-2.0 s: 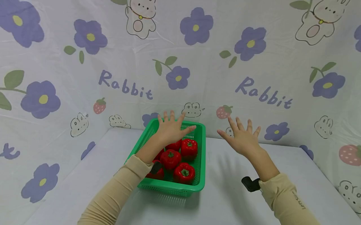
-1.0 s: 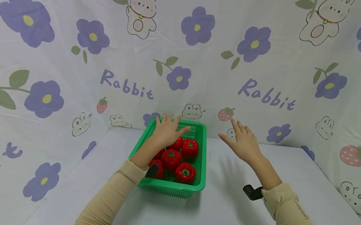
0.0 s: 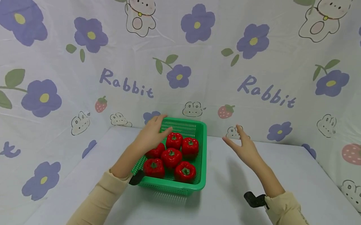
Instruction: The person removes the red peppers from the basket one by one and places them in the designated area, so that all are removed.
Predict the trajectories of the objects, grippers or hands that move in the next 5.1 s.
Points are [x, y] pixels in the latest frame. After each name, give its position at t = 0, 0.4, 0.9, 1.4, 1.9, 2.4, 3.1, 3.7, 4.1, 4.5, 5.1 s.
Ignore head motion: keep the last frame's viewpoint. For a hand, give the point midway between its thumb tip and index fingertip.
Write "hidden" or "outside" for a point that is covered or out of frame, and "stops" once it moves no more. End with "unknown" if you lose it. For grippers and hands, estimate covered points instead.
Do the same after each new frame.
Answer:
left hand: [174, 120] [161, 123] [147, 130] [145, 136] [147, 139] [147, 140] stops

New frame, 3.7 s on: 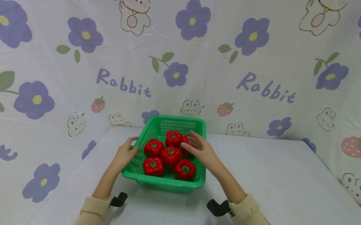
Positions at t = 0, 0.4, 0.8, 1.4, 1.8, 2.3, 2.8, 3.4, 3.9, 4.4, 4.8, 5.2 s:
right hand: [189, 135] [180, 139] [173, 144] [166, 151] [163, 155] [163, 158] [162, 161] [162, 164] [161, 165] [161, 163] [161, 159] [163, 157]

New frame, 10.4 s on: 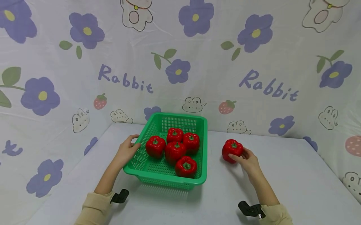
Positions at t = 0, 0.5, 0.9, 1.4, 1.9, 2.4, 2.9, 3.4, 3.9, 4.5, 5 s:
right hand: [235, 147] [235, 148] [238, 145] [239, 139] [234, 134] [224, 131] [211, 130] [200, 131] [193, 129] [185, 130] [181, 135]

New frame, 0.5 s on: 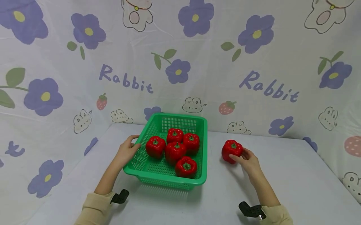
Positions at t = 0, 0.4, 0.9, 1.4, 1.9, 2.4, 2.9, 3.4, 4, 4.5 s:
right hand: [235, 148] [238, 145] [239, 139] [234, 134] [224, 131] [211, 130] [200, 131] [193, 129] [185, 130] [181, 135]

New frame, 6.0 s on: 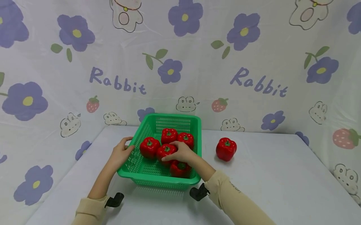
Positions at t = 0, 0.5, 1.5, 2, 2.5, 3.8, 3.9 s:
red bell pepper: [167, 154] [167, 154] [174, 142] [182, 138] [194, 135] [236, 130] [239, 131]
right hand: [170, 148] [170, 147] [177, 136] [183, 133] [197, 130] [237, 126] [239, 127]

